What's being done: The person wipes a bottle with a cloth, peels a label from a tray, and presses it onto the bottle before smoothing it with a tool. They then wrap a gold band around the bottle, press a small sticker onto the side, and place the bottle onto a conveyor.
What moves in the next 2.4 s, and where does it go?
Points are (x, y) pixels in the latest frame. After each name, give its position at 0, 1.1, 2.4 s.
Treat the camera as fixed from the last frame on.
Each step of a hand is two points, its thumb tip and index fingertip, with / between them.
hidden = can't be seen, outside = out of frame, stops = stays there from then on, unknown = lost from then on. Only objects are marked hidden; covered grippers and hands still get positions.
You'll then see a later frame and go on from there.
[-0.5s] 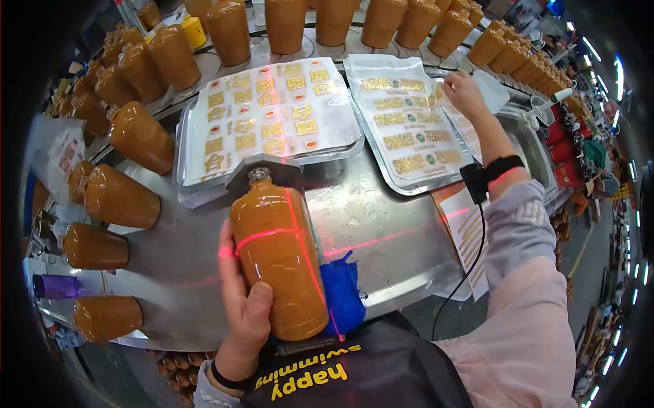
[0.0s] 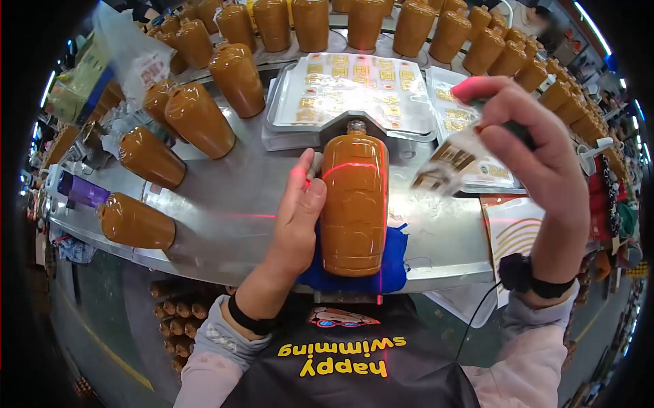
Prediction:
clear label with gold characters: (450, 163) (360, 190) (359, 190)
left hand: (320, 180)/(320, 154) (354, 200)/(325, 156) (354, 204)/(324, 158)
right hand: (480, 134)/(484, 132) (371, 147)/(378, 150) (383, 199)/(392, 154)

